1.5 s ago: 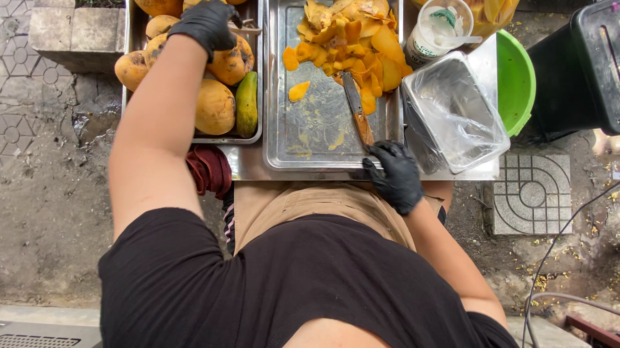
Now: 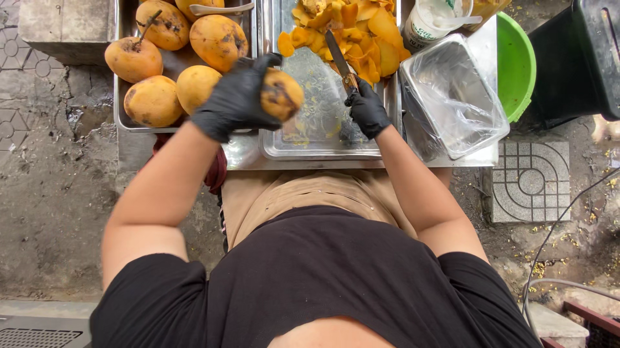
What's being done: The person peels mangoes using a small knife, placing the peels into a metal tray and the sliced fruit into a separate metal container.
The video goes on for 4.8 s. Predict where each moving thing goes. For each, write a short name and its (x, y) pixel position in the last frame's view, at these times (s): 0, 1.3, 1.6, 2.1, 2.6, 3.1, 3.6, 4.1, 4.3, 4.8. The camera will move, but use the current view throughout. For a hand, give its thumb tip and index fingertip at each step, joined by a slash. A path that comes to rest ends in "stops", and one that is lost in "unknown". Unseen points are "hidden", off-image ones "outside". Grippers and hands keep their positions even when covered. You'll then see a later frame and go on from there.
yellow mango: (280, 95) (307, 86) (308, 80) (307, 83) (307, 80) (297, 82) (285, 80) (318, 107) (341, 105) (346, 107)
small knife with wooden handle: (344, 68) (345, 89) (353, 82) (332, 95) (328, 75) (325, 102) (343, 88) hidden hidden hidden
left hand: (277, 124)/(277, 62) (316, 110)/(288, 53) (321, 107)/(289, 53) (319, 107)/(289, 58) (319, 107)/(289, 55) (307, 107)/(287, 54) (298, 118)/(277, 52) (335, 139)/(303, 49) (349, 149)/(318, 57) (345, 125)/(327, 67)
right hand: (348, 88)/(347, 80) (353, 107)/(343, 103) (363, 94)/(343, 98) (337, 112)/(344, 104) (330, 103)/(338, 101) (331, 113)/(337, 111) (346, 105)/(351, 105) (358, 122)/(358, 94) (357, 122)/(353, 87) (352, 129)/(376, 86)

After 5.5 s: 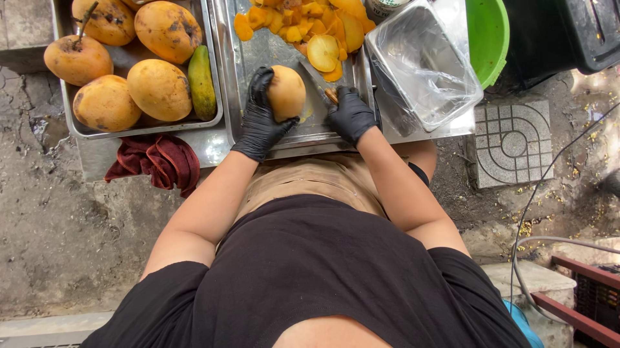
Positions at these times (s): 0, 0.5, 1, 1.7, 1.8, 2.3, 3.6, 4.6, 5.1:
yellow mango: (285, 93) (284, 87) (289, 83) (288, 81) (287, 85) (294, 80) (292, 82) (290, 78) (285, 83)
small knife with wooden handle: (323, 87) (301, 104) (285, 106) (289, 84) (294, 81) (301, 96) (314, 76) (296, 88) (295, 74)
left hand: (298, 119)/(273, 75) (301, 121)/(263, 68) (294, 91)/(285, 71) (306, 106)/(277, 71) (305, 106)/(275, 68) (308, 103)/(275, 63) (307, 102)/(283, 64) (303, 93)/(284, 67) (303, 101)/(276, 73)
right hand: (335, 109)/(340, 91) (322, 122)/(322, 98) (303, 122)/(302, 104) (304, 101)/(303, 82) (305, 95)/(306, 77) (317, 112)/(317, 94) (315, 81)/(318, 78) (305, 98)/(307, 82) (306, 86)/(311, 74)

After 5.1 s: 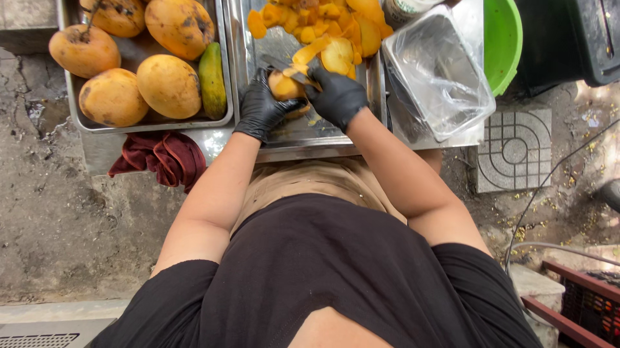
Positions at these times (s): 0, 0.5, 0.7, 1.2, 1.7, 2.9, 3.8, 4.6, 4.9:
small knife with wooden handle: (298, 77) (308, 70) (319, 75) (326, 85) (296, 76) (300, 78) (305, 89) (308, 81) (310, 93)
left hand: (305, 105)/(278, 74) (303, 104)/(280, 69) (303, 104)/(281, 70) (284, 109)/(276, 52) (303, 84)/(276, 60) (302, 93)/(273, 64) (298, 92)/(278, 55) (297, 93)/(271, 58) (296, 91)/(267, 59)
right hand: (309, 90)/(314, 78) (317, 82)/(322, 75) (324, 85)/(327, 87) (333, 96)/(330, 103) (302, 86)/(305, 73) (310, 92)/(316, 83) (317, 109)/(317, 93) (314, 93)/(317, 90) (313, 96)/(312, 100)

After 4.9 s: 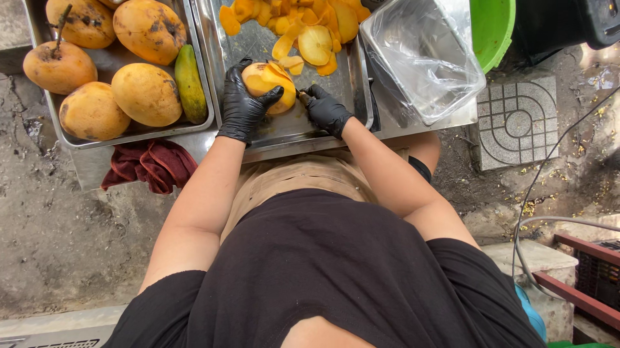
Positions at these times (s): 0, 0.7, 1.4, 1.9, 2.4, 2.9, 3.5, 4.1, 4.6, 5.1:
yellow mango: (268, 86) (261, 76) (263, 76) (265, 80) (262, 77) (263, 78) (261, 76) (262, 75) (266, 78) (260, 77)
small knife with wooden handle: (297, 92) (283, 74) (283, 74) (293, 85) (291, 73) (287, 77) (290, 87) (278, 86) (290, 80) (292, 92)
left hand: (281, 92)/(248, 62) (281, 80)/(238, 45) (284, 88)/(255, 52) (283, 92)/(251, 54) (278, 92)/(241, 46) (282, 92)/(255, 56) (281, 91)/(254, 56) (280, 87)/(261, 57) (282, 97)/(257, 62) (279, 86)/(249, 58)
right hand: (300, 94)/(300, 99) (301, 93)/(299, 77) (288, 85)/(289, 74) (300, 89)/(299, 91) (301, 89)/(298, 80) (287, 83)/(288, 70) (297, 88)/(295, 93) (290, 101)/(289, 81) (292, 86)/(295, 80) (300, 92)/(294, 101)

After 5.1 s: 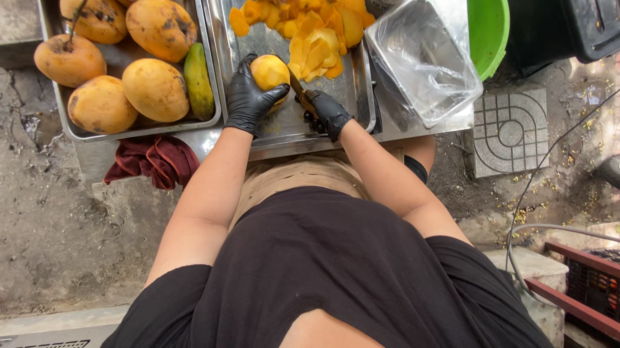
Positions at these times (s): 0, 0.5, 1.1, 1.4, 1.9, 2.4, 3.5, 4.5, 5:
yellow mango: (270, 75) (257, 61) (256, 62) (257, 58) (249, 47) (253, 50) (259, 50) (261, 53) (260, 46)
small knife with wooden handle: (299, 92) (281, 78) (283, 73) (286, 70) (295, 64) (266, 74) (279, 61) (283, 63) (292, 68)
left hand: (288, 85)/(260, 56) (262, 48)/(241, 34) (260, 45)/(238, 38) (262, 43)/(236, 35) (255, 57)/(238, 12) (259, 60)/(240, 20) (274, 68)/(247, 21) (270, 71)/(249, 23) (265, 81)/(253, 24)
right hand: (307, 92)/(300, 101) (291, 103)/(294, 87) (287, 92)/(292, 82) (283, 77)/(285, 71) (299, 80)/(297, 79) (285, 99)/(280, 76) (290, 84)/(289, 64) (289, 68)/(284, 65) (298, 77)/(294, 72)

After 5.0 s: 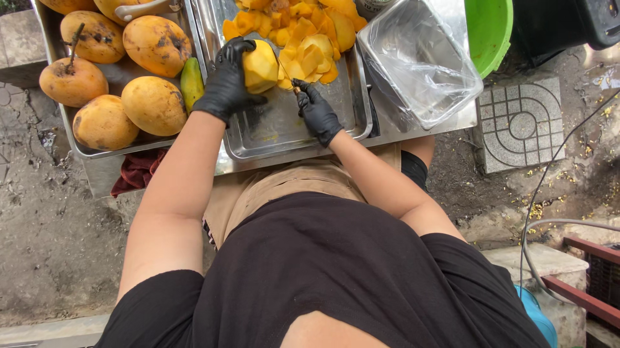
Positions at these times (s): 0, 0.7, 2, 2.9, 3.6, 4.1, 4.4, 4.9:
yellow mango: (259, 66) (269, 60) (284, 95) (275, 86) (265, 90) (267, 81) stops
small knife with wooden handle: (292, 83) (293, 71) (316, 108) (289, 90) (301, 104) (278, 98) (284, 91) (294, 100)
left hand: (266, 98)/(251, 45) (282, 84)/(261, 35) (291, 121)/(278, 68) (296, 104)/(264, 60) (276, 117)/(259, 60) (289, 91)/(261, 56) (290, 104)/(263, 65) (286, 104)/(253, 61)
right hand: (298, 92)/(294, 86) (297, 77)/(292, 75) (330, 131)/(326, 114) (301, 110)/(301, 96) (310, 103)/(306, 113) (293, 116)/(289, 97) (293, 107)/(292, 89) (299, 101)/(299, 99)

